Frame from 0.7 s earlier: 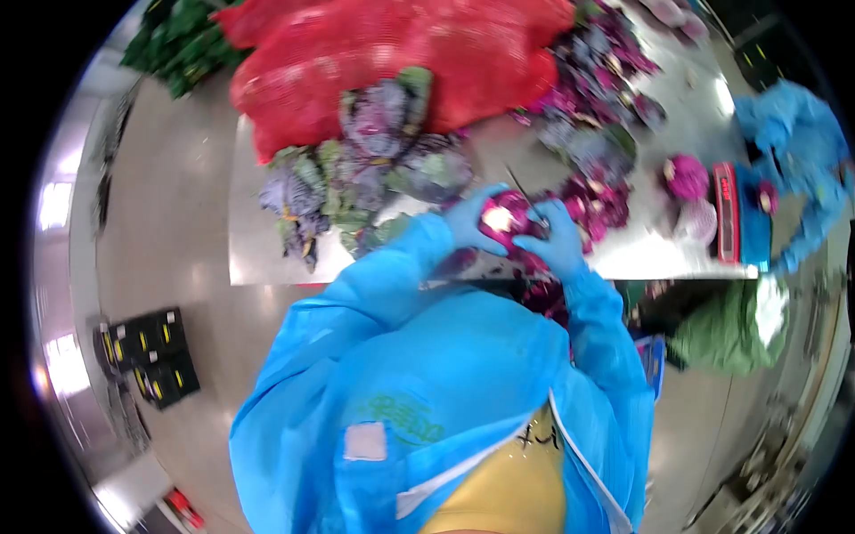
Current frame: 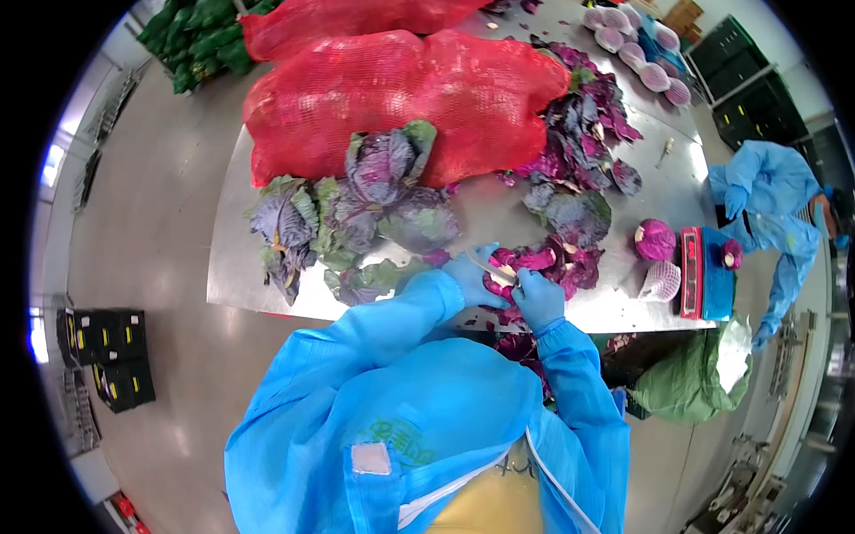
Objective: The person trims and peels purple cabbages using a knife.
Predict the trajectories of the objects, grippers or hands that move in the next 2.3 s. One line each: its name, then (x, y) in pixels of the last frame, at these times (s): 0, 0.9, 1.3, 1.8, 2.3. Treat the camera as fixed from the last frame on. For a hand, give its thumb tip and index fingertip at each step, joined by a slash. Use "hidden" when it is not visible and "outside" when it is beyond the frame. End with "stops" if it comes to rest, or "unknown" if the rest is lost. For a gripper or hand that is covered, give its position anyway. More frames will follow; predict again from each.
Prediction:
trimmed purple cabbage: (501, 279) (495, 275) (496, 277) (497, 281) (480, 268)
small knife: (492, 268) (507, 264) (515, 261) (496, 257) (510, 268)
left hand: (503, 307)/(498, 247) (495, 299)/(487, 243) (492, 300)/(487, 243) (496, 310)/(502, 254) (487, 286)/(456, 241)
right hand: (515, 288)/(522, 281) (529, 279)/(536, 275) (514, 277)/(527, 253) (520, 270)/(525, 267) (484, 302)/(512, 267)

